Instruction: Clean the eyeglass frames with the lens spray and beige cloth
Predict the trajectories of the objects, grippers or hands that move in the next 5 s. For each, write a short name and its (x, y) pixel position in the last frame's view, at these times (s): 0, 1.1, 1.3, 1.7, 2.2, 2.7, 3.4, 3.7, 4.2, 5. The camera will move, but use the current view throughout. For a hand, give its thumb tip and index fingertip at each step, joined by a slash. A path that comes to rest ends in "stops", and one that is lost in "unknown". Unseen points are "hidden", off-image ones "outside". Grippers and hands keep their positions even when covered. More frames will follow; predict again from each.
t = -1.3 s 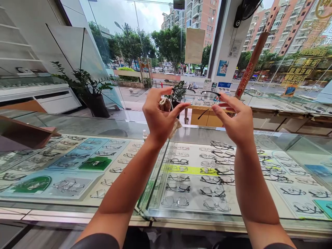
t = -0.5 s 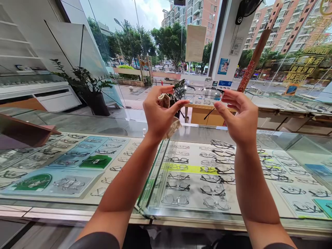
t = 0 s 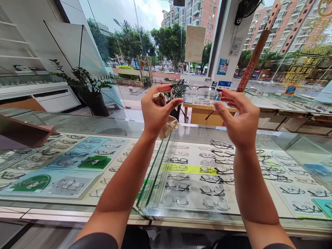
black half-rim eyeglasses: (196, 91) (193, 89) (193, 89) (202, 95) (204, 97) (199, 99) (198, 99) (198, 102) (204, 109) (202, 114)
beige cleaning cloth: (166, 119) (168, 117) (171, 118) (173, 114) (179, 121) (179, 123) (176, 119) (178, 121) (178, 113) (175, 125)
left hand: (185, 100)/(172, 87) (184, 99)/(169, 80) (185, 100)/(170, 78) (193, 109)/(174, 86) (194, 108)/(179, 87) (193, 108)/(179, 91) (192, 109)/(177, 90) (193, 110)/(180, 93) (196, 117)/(189, 95) (201, 124)/(196, 97)
right hand: (217, 103)/(217, 89) (216, 104)/(220, 82) (216, 103)/(221, 81) (230, 101)/(231, 82) (233, 100)/(230, 88) (224, 98)/(222, 98) (222, 100)/(219, 99) (222, 101)/(220, 99) (208, 107)/(208, 109) (204, 117)/(205, 118)

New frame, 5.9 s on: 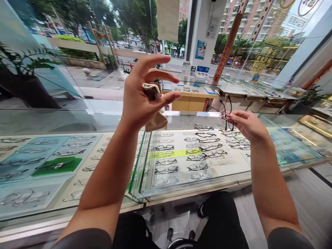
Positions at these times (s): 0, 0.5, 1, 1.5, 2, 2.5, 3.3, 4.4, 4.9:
black half-rim eyeglasses: (227, 115) (257, 151) (258, 159) hidden hidden hidden (246, 155) stops
round black-rimmed eyeglasses: hidden hidden hidden hidden hidden (240, 143) (201, 120) (176, 129) (178, 128)
beige cleaning cloth: (155, 108) (170, 125) (170, 121) (170, 115) (169, 114) (166, 111) (153, 134) (161, 144) (160, 144)
left hand: (182, 103)/(170, 62) (196, 115)/(190, 75) (192, 109)/(188, 75) (188, 105)/(183, 71) (187, 105)/(180, 70) (183, 101)/(181, 71) (172, 117)/(168, 119) (178, 129)/(171, 131) (176, 128)/(173, 129)
right hand: (229, 115)/(228, 115) (251, 148)/(252, 148) (256, 152)/(256, 153) (252, 150)/(251, 150) (247, 146)/(247, 147) (243, 145)/(242, 144) (202, 120)/(201, 119) (181, 128)/(182, 126) (180, 129)/(181, 131)

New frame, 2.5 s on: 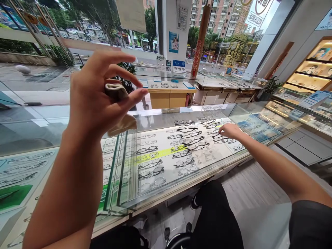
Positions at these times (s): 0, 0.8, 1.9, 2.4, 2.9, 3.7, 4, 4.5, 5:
round black-rimmed eyeglasses: (219, 133) (177, 115) (152, 129) (155, 127) (158, 131) (165, 116) (161, 120) (162, 119) (169, 116)
beige cleaning cloth: (120, 109) (120, 141) (133, 149) (132, 149) (127, 125) hidden hidden hidden hidden
left hand: (148, 97)/(137, 60) (145, 116)/(141, 119) (154, 129)/(147, 132) (152, 128)/(150, 129) (131, 122)/(135, 121) (132, 134)/(124, 127) (145, 125)/(149, 117) (155, 131)/(157, 130) (142, 123)/(147, 116)
right hand: (222, 135)/(221, 134) (178, 115)/(178, 114) (158, 126)/(158, 125) (156, 128)/(158, 130) (158, 130)/(161, 133) (168, 117)/(171, 118) (164, 121)/(167, 123) (165, 121)/(167, 123) (171, 117)/(171, 119)

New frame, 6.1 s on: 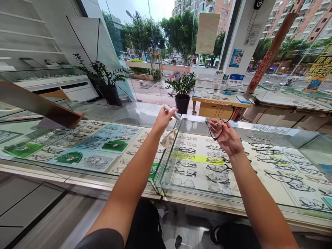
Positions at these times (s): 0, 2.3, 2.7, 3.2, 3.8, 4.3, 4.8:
round black-rimmed eyeglasses: (220, 122) (200, 136) (208, 129) stops
small white lens spray bottle: (172, 112) hidden (197, 133) (184, 120) (160, 120) stops
right hand: (224, 125)/(223, 125) (201, 136)/(199, 139) (208, 129)/(205, 131) stops

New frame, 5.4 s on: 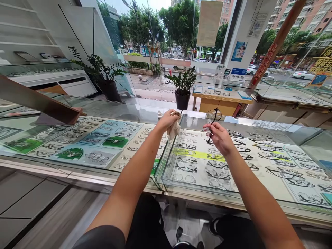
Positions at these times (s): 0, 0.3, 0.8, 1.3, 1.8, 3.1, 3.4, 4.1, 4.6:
round black-rimmed eyeglasses: (211, 125) (211, 125) (211, 124) (213, 124) (216, 122) (214, 121) (211, 122) (203, 114) (192, 106)
beige cleaning cloth: (174, 127) (181, 123) (195, 130) (202, 135) (205, 137) (206, 136) (205, 137) (199, 128) (191, 121)
left hand: (180, 118)/(178, 115) (184, 114)/(182, 115) (193, 117)/(194, 120) (201, 123)/(204, 123) (205, 121)/(203, 128) (213, 128)/(213, 127) (214, 136)/(210, 136) (203, 116)/(200, 121) (192, 110)/(191, 116)

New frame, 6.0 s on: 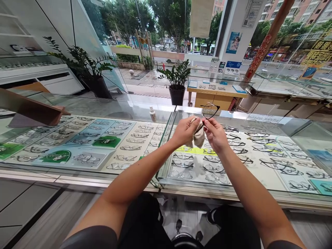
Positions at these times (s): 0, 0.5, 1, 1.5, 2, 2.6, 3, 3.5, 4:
round black-rimmed eyeglasses: (205, 119) (205, 119) (206, 118) (205, 118) (215, 114) (210, 118) (203, 125) (205, 122) (201, 115)
beige cleaning cloth: (198, 133) (196, 132) (198, 133) (198, 134) (186, 121) (162, 132) (157, 135) stops
left hand: (202, 118)/(195, 128) (205, 123)/(199, 127) (205, 130)/(207, 128) (204, 120)/(197, 128) (179, 101)/(176, 112) (174, 117)/(168, 117) (195, 125)/(198, 104) (200, 125)/(197, 110) (198, 118)/(186, 104)
right hand: (205, 121)/(204, 120) (205, 121)/(204, 120) (208, 118)/(206, 119) (204, 121)/(203, 121) (215, 117)/(214, 116) (212, 119)/(211, 122) (204, 125)/(204, 129) (208, 124)/(206, 122) (206, 123)/(216, 109)

